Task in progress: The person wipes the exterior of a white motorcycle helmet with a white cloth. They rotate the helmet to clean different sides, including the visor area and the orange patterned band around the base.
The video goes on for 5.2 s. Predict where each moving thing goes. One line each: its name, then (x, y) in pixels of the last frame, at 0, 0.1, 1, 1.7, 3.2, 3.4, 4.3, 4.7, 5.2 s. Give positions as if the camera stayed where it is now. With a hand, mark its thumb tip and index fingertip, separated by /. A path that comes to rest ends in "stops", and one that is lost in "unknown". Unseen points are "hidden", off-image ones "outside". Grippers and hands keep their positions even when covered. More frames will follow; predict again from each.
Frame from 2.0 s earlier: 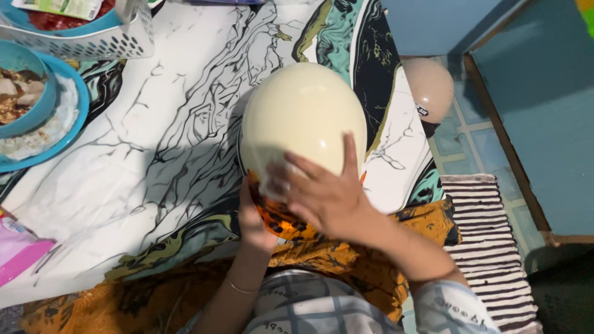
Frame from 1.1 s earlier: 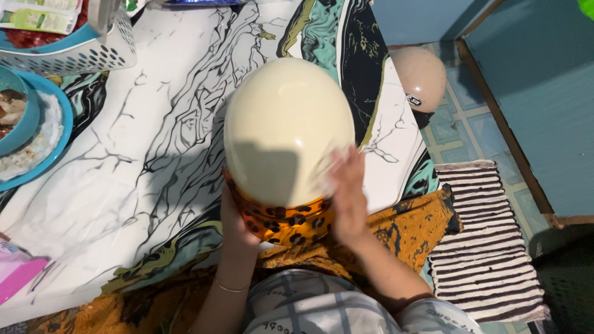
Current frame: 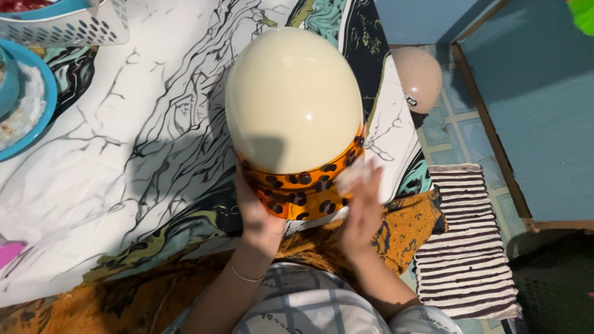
cream helmet with leopard-print visor: (295, 122) (297, 125) (317, 118) (331, 117) (317, 129) (317, 128) (308, 131) (307, 131) (313, 133)
white wiping cloth: (354, 176) (312, 208) (355, 193) (329, 186) (389, 176) (386, 196) (394, 196) (341, 229) (405, 157)
left hand: (240, 158)/(264, 141) (241, 158)/(266, 140) (266, 167)/(294, 147) (310, 177)/(332, 175) (282, 179)/(305, 166) (276, 178)/(299, 165) (261, 181)/(278, 163) (258, 181)/(279, 164) (271, 181)/(293, 167)
right hand: (349, 209)/(341, 185) (329, 222)/(317, 204) (363, 209)/(360, 185) (326, 210)/(322, 193) (393, 179)/(392, 159) (389, 185)/(377, 175) (421, 186)/(406, 171) (357, 212)/(346, 199) (389, 185)/(387, 172)

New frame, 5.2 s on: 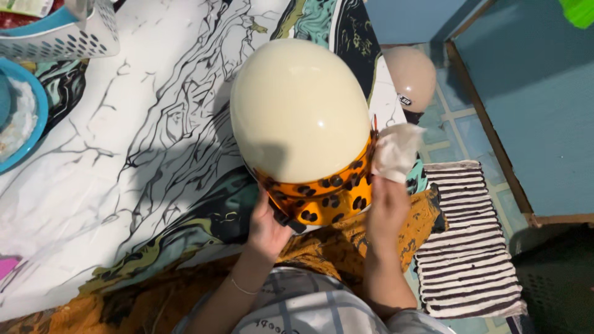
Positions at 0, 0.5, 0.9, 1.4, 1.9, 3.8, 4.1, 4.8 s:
cream helmet with leopard-print visor: (303, 131) (317, 123) (326, 127) (323, 132) (313, 134) (286, 152) (280, 145) (278, 147)
white wiping cloth: (397, 151) (378, 190) (287, 200) (284, 181) (290, 188) (329, 95) (303, 195) (341, 164)
left hand: (262, 182)/(284, 166) (281, 180)/(303, 167) (287, 190)/(307, 182) (282, 187)/(303, 173) (279, 187)/(287, 167) (234, 189)/(255, 176) (223, 183)/(244, 168) (222, 183)/(233, 167)
right hand: (382, 180)/(380, 167) (358, 214)/(357, 193) (313, 232)/(307, 208) (312, 213)/(302, 184) (314, 201)/(298, 179) (333, 157)/(317, 125) (294, 241)/(282, 197) (355, 196)/(338, 166)

